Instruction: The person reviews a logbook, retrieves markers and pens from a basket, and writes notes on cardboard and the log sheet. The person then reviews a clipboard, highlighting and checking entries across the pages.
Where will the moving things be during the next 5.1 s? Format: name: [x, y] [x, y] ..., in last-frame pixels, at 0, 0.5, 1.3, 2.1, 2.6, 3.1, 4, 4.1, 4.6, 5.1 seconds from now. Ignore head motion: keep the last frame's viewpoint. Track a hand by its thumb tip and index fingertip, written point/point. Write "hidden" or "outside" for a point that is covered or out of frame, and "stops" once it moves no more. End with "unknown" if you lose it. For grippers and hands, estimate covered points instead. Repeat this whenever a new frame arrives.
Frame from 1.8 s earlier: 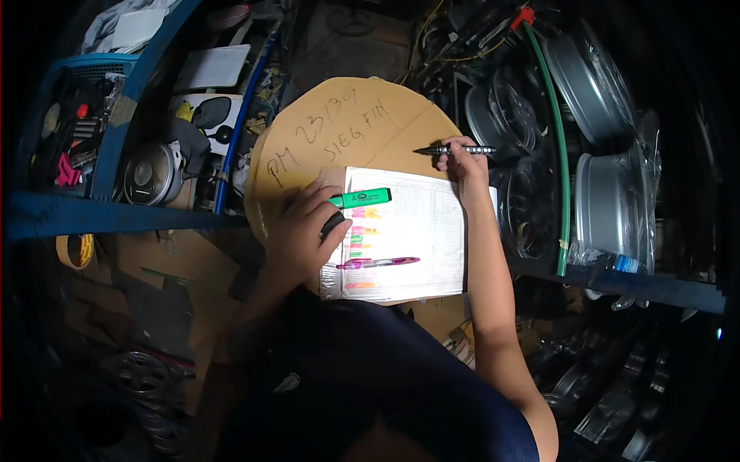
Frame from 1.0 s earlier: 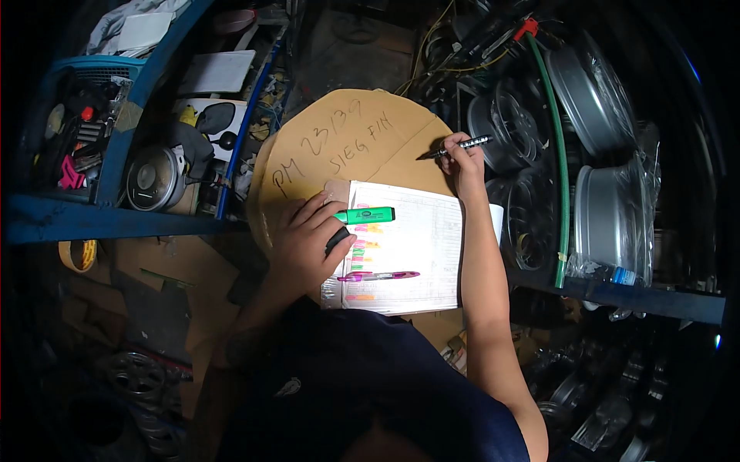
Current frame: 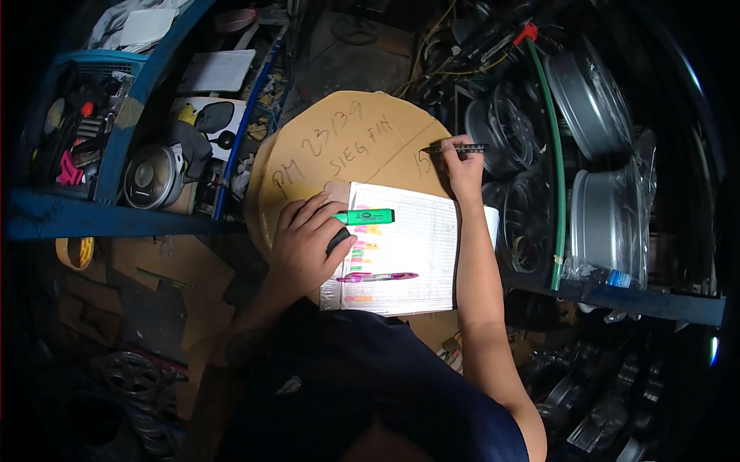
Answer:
black marker: [456, 149] [463, 146] [392, 239] [403, 270] [405, 259] [115, 77] [110, 117] [103, 122] [436, 242] [529, 279]
black marker cap: [338, 240] [332, 239] [326, 256] [339, 281] hidden hidden hidden hidden hidden hidden
left hand: [351, 239]/[340, 228] [344, 238]/[336, 224] [341, 262]/[336, 243] [353, 291]/[354, 273] [353, 277]/[359, 253] [94, 72]/[118, 65] [119, 101]/[107, 100] [107, 102]/[102, 94] [388, 321]/[409, 322] [358, 230]/[363, 206]
right hand: [444, 143]/[444, 147] [453, 138]/[452, 143] [366, 254]/[366, 242] [378, 284]/[379, 266] [360, 275]/[365, 253] [359, 269]/[360, 235] [359, 285]/[353, 270] [361, 285]/[355, 270] [423, 252]/[396, 256] [518, 288]/[518, 284]

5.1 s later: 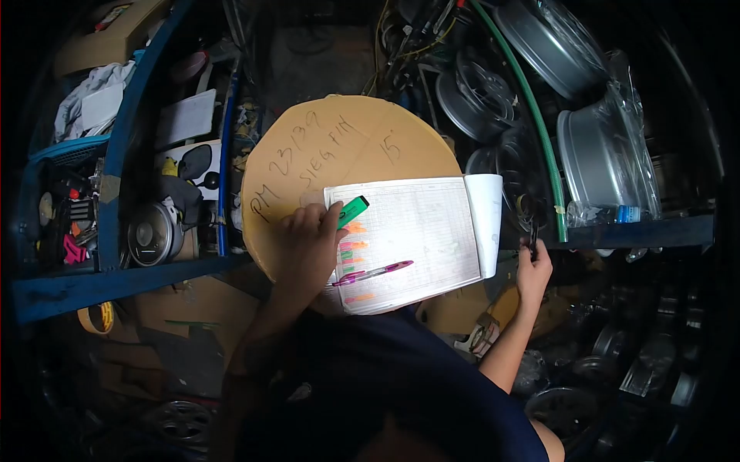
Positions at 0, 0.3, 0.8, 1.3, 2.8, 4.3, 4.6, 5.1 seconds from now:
black marker: [533, 237] [509, 267] [521, 260] hidden hidden hidden [526, 255] [517, 247]
green highlighter: [349, 211] [346, 229] [349, 265] [355, 296] [376, 312] [353, 306] [388, 303] [313, 252]
pink pen: [372, 273] [372, 273] [372, 273] [380, 286] [407, 301] [370, 285] [418, 297] [327, 231]
left hand: [341, 234]/[338, 210] [338, 247]/[332, 227] [350, 275]/[350, 257] [346, 299]/[350, 285] [383, 318]/[373, 309] [377, 319]/[382, 310] [383, 312]/[392, 290] [338, 245]/[347, 238]
right hand: [524, 249]/[524, 245] [496, 277]/[492, 272] [510, 254]/[505, 242] [511, 248]/[502, 232] [523, 255]/[526, 233] [511, 259]/[507, 229] [501, 257]/[493, 239] [475, 263]/[468, 245]

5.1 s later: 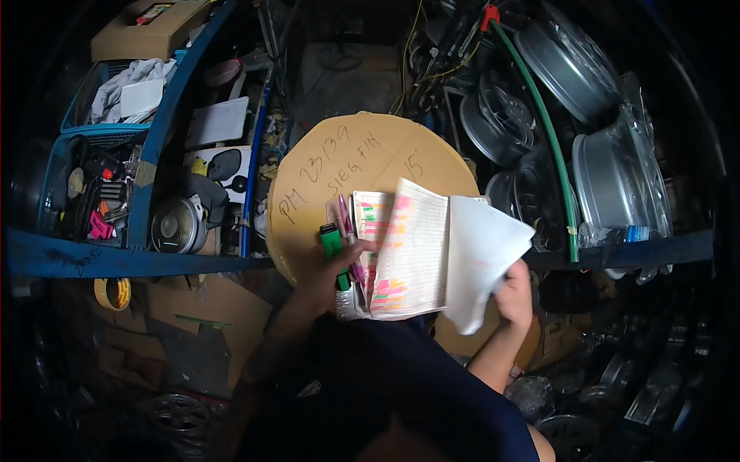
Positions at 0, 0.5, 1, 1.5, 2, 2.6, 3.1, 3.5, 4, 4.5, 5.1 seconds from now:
black marker: [527, 262] [520, 255] [513, 249] [534, 270] [632, 330] [570, 176] [611, 219] [468, 246] [444, 256] [424, 252] [423, 251]
green highlighter: [335, 254] [395, 324] [392, 325] [322, 282] [271, 261] [325, 233] [137, 182] [56, 170] [47, 145] [77, 144] [150, 142]
pink pen: [350, 237] [424, 324] [424, 325] [340, 264] [275, 227] [335, 205] [156, 176] [122, 157] [93, 140] [74, 128] [153, 112]
thick logbook clipboard with highlighted pages: [414, 254] [413, 251] [414, 250] [429, 254] [501, 265] [458, 218] [245, 83] [94, 106] [87, 96] [115, 99] [115, 99]
left hand: [360, 248]/[368, 244] [410, 343]/[417, 339] [409, 341]/[412, 336] [344, 279]/[339, 277] [327, 285]/[306, 248] [385, 253]/[359, 216] [151, 144]/[147, 144] [60, 134]/[62, 140] [59, 115]/[56, 129] [85, 128]/[78, 134] [156, 130]/[155, 117]
right hand: [487, 275]/[481, 259] [466, 279]/[450, 261] [508, 245]/[513, 243] [516, 265]/[510, 261] [584, 320]/[592, 291] [528, 152]/[577, 134] [620, 172]/[616, 146] [457, 233]/[459, 218] [439, 250]/[439, 240] [426, 250]/[425, 242] [427, 248]/[425, 240]

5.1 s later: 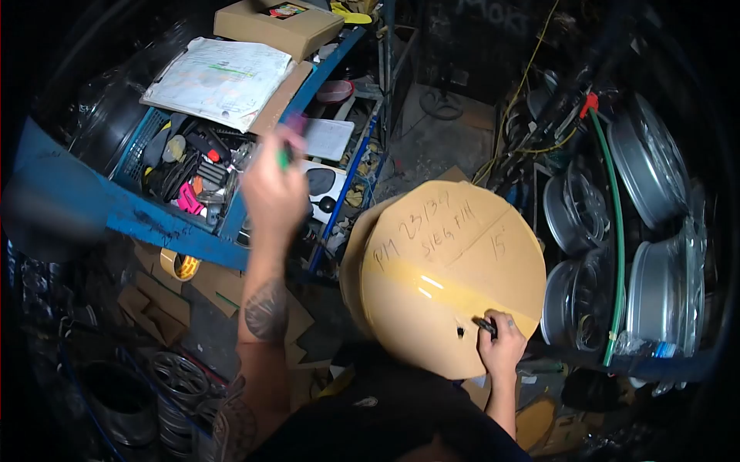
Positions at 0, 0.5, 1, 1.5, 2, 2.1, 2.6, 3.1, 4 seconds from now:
black marker: [486, 326] [419, 333] [409, 325] [399, 317] [503, 314] [497, 327] [493, 358] [482, 365] [530, 349]
green highlighter: [283, 157] [310, 174] [325, 184] [335, 191] [368, 302] [371, 331] [393, 350] [381, 335] [388, 355]
pink pen: [294, 129] hidden hidden hidden hidden hidden [400, 355] [399, 336] [398, 353]
thin clipboard with white sheets: [324, 139] [324, 139] [327, 131] [364, 133] [455, 244] [452, 271] [456, 310] [447, 308] [451, 315]
left hand: [293, 149]/[293, 135] [335, 168]/[338, 167] [335, 153]/[335, 148] [337, 177]/[333, 177] [384, 314]/[379, 315] [388, 342]/[385, 342] [400, 370]/[412, 340] [400, 337]/[398, 328] [398, 355]/[401, 347]
right hand: [490, 324]/[491, 317] [412, 323]/[412, 319] [390, 273]/[394, 280] [391, 309]/[390, 307] [486, 306]/[495, 300] [483, 321]/[496, 313] [483, 359]/[496, 350] [468, 364]/[483, 355] [558, 328]/[546, 300]

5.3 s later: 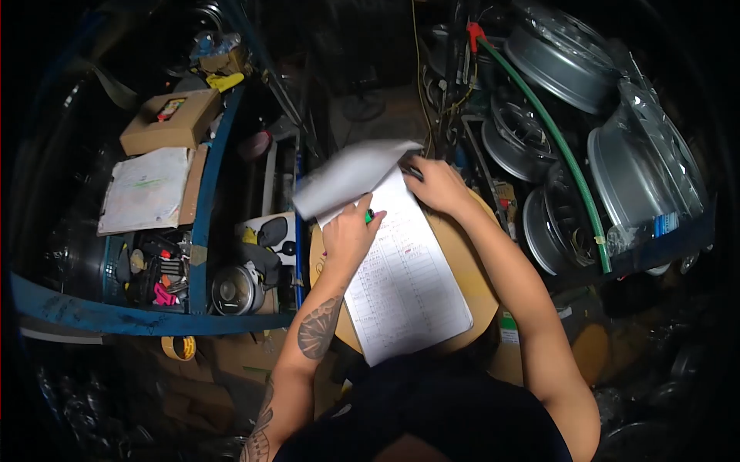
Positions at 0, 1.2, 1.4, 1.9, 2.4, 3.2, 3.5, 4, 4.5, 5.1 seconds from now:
black marker: [413, 172] [458, 273] [434, 266] [398, 280] [403, 283] [403, 283] [403, 283] [384, 236] [350, 215] [349, 214]
green highlighter: [369, 216] [337, 170] [337, 145] [380, 221] [381, 220] [376, 248] [377, 247] [396, 240] [374, 245] [371, 245]
pink pen: hidden hidden [345, 145] [377, 232] [386, 239] [460, 265] [462, 261] [463, 264] [440, 252] [442, 260]
left hand: [383, 215]/[367, 198] [347, 181]/[335, 178] [353, 147]/[341, 145] [370, 192]/[379, 193] [361, 197]/[376, 203] [389, 219]/[401, 225] [394, 224]/[402, 226] [411, 244]/[404, 248] [391, 228]/[394, 238] [389, 231]/[386, 239]
right hand: [408, 177]/[408, 160] [460, 298]/[460, 268] [445, 288]/[443, 265] [407, 262]/[415, 253] [398, 255]/[403, 246] [505, 233]/[481, 266] [504, 228]/[482, 256] [491, 233]/[460, 253] [418, 256]/[417, 256] [419, 258]/[425, 259]

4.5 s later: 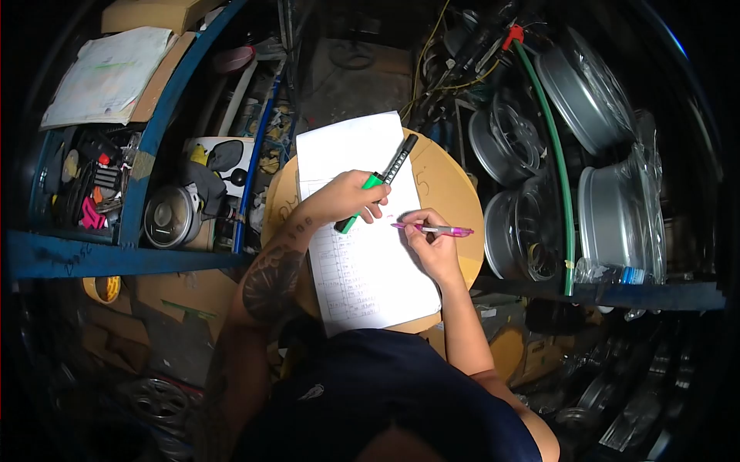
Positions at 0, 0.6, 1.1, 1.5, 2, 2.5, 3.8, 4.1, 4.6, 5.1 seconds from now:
black marker: [399, 161] [403, 159] [406, 160] [403, 179] [400, 180] [400, 181] [397, 166] [398, 167] [392, 168] [398, 188]
green highlighter: [361, 200] [358, 199] [359, 195] [358, 194] [356, 196] [356, 196] [351, 188] [350, 189] [351, 190] [338, 178]
pink pen: [434, 229] [433, 238] [445, 239] [430, 238] [429, 239] [428, 239] [435, 237] [437, 236] [443, 233] [461, 232]
left hand: [388, 187]/[384, 198] [386, 189]/[375, 197] [386, 187]/[377, 200] [387, 190]/[374, 205] [385, 191]/[373, 205] [385, 190]/[373, 205] [380, 174]/[371, 191] [380, 175]/[371, 191] [380, 176]/[371, 191] [363, 151]/[370, 160]
right hand: [408, 226]/[406, 226] [409, 228]/[415, 231] [419, 229]/[422, 230] [402, 231]/[409, 236] [402, 232]/[411, 238] [402, 231]/[412, 238] [409, 228]/[415, 236] [411, 230]/[418, 237] [418, 226]/[423, 233] [486, 212]/[467, 211]

